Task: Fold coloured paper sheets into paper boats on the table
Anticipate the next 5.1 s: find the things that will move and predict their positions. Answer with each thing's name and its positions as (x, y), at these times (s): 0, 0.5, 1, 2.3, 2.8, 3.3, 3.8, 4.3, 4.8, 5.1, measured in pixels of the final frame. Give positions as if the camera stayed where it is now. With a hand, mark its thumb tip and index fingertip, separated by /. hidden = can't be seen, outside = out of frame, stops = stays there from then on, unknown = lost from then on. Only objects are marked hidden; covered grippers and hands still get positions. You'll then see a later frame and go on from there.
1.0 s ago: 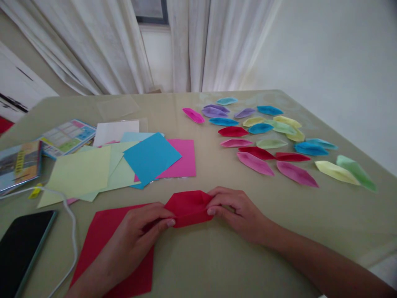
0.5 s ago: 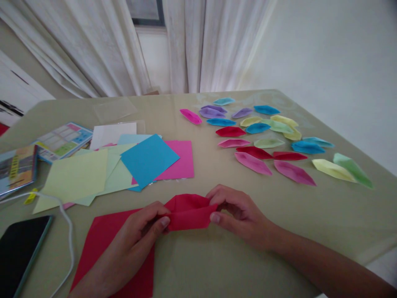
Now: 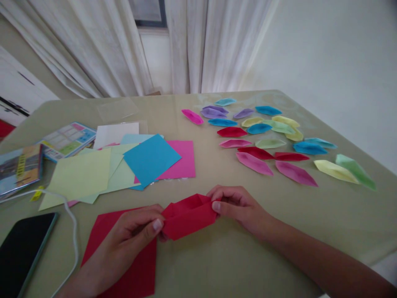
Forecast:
red folded paper boat: (189, 217) (190, 206) (191, 204) (193, 210) (189, 214) (192, 213) (190, 213) (190, 215) stops
left hand: (163, 221)/(165, 240) (171, 220)/(172, 211) (171, 220)/(173, 207) (172, 223)/(181, 219) (175, 225)/(180, 224) (168, 222)/(179, 221) (167, 223)/(178, 219) (169, 224)/(181, 227) (177, 232)/(176, 234) (175, 229)/(178, 234)
right hand: (211, 205)/(214, 211) (214, 200)/(217, 206) (211, 207)/(215, 208) (207, 223)/(197, 215) (209, 222)/(198, 218) (208, 224)/(199, 218) (209, 217)/(201, 218) (207, 219)/(201, 221) (209, 215)/(215, 226) (208, 215)/(214, 224)

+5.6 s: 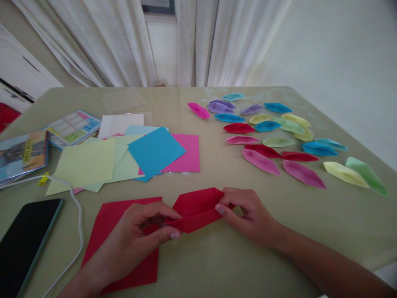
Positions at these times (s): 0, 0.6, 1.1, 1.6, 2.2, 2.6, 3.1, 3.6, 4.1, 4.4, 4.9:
red folded paper boat: (197, 209) (198, 205) (198, 202) (199, 228) (205, 267) (220, 275) (229, 277) (229, 284) (230, 277) (230, 277) (232, 274)
left hand: (180, 228)/(180, 221) (179, 222)/(183, 214) (175, 211)/(178, 208) (196, 244)/(199, 222) (197, 249)/(207, 231) (205, 246)/(207, 241) (207, 247)/(212, 249) (208, 253)/(212, 259) (205, 253)/(213, 252) (203, 252)/(209, 256) (202, 252)/(205, 246)
right hand: (217, 206)/(222, 218) (216, 207)/(218, 214) (220, 205)/(219, 215) (218, 272)/(204, 229) (211, 255)/(212, 247) (210, 264)/(214, 253) (210, 278)/(217, 261) (207, 272)/(217, 264) (207, 274)/(217, 259) (207, 275)/(217, 259) (205, 264)/(217, 250)

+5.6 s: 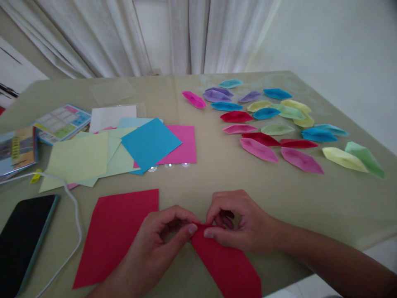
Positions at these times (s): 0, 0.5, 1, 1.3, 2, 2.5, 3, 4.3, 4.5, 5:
red folded paper boat: (227, 262) (196, 196) (173, 200) (184, 201) (191, 188) (194, 198) (192, 195) (194, 194) (194, 195) (191, 194)
left hand: (195, 224)/(198, 226) (172, 199)/(166, 190) (166, 213)/(166, 205) (189, 234)/(206, 221) (173, 197)/(165, 181) (189, 223)/(197, 215) (167, 199)/(176, 195) (177, 204)/(186, 202) (176, 204)/(183, 201) (175, 202)/(180, 200)
right hand: (206, 235)/(211, 228) (211, 204)/(216, 199) (214, 206)/(214, 185) (203, 218)/(196, 208) (214, 181)/(213, 171) (204, 222)/(195, 198) (215, 195)/(205, 196) (209, 195)/(199, 191) (210, 196)/(198, 193) (207, 195)/(200, 196)

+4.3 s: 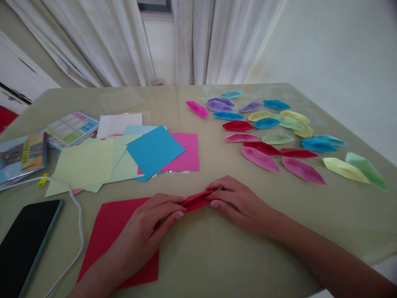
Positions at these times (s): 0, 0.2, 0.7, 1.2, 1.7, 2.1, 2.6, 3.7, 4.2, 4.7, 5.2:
red folded paper boat: (197, 201) (197, 202) (194, 202) (194, 201) (197, 203) (199, 204) (197, 202) (197, 210) (194, 206) (188, 208) (183, 210)
left hand: (180, 211)/(189, 210) (179, 211)/(186, 208) (178, 209)/(183, 207) (177, 209)/(182, 203) (179, 212)/(185, 204) (179, 222)/(188, 210) (177, 216)/(186, 210) (183, 217)/(193, 212) (190, 225)/(199, 212) (197, 223)/(200, 215) (194, 223)/(198, 217)
right hand: (212, 203)/(201, 199) (213, 204)/(201, 201) (210, 203)/(203, 204) (210, 203)/(205, 206) (210, 199)/(211, 204) (212, 196)/(215, 200) (211, 204)/(205, 197) (209, 211)/(203, 206) (207, 216)/(201, 209) (205, 222)/(198, 212) (205, 225)/(195, 215)

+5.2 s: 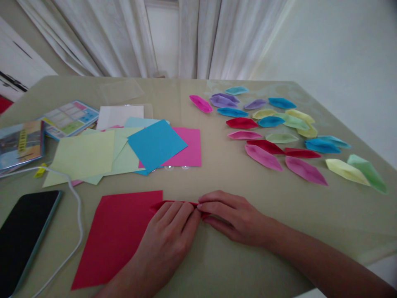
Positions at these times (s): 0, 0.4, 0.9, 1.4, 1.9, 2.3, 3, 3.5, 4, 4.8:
red folded paper boat: (185, 205) (184, 206) (183, 206) (186, 214) (195, 204) (198, 205) (196, 212) (195, 212) (202, 207) (205, 228)
left hand: (196, 219)/(199, 213) (193, 221)/(197, 215) (192, 222)/(195, 218) (189, 212)/(186, 207) (184, 212)/(182, 206) (178, 209)/(187, 210) (184, 214)/(189, 215) (185, 215)/(185, 212) (174, 205)/(188, 198) (205, 242)/(206, 244)
right hand: (206, 221)/(197, 211) (206, 222)/(201, 212) (209, 218)/(204, 219) (214, 212)/(207, 217) (214, 202)/(211, 204) (217, 202)/(211, 206) (214, 212)/(206, 213) (216, 211)/(211, 212) (216, 210)/(209, 203) (224, 239)/(207, 218)

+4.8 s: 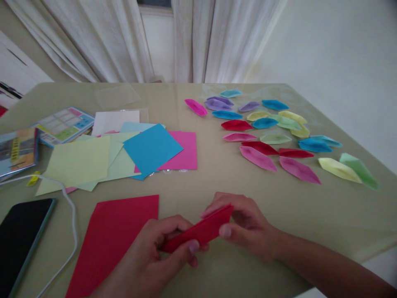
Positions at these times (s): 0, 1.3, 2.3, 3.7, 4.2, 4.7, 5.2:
red folded paper boat: (200, 232) (208, 250) (201, 251) (200, 241) (195, 255) (193, 254) (204, 231)
left hand: (200, 245)/(202, 247) (206, 245)/(216, 266) (210, 247)/(215, 262) (203, 247)/(211, 252) (214, 259)/(212, 270) (216, 255)/(214, 269) (204, 238)/(215, 253)
right hand: (217, 242)/(201, 221) (216, 223)/(209, 219) (207, 253)/(209, 234) (205, 245)/(206, 235) (205, 244)/(209, 238) (205, 253)/(212, 243) (213, 223)/(219, 222)

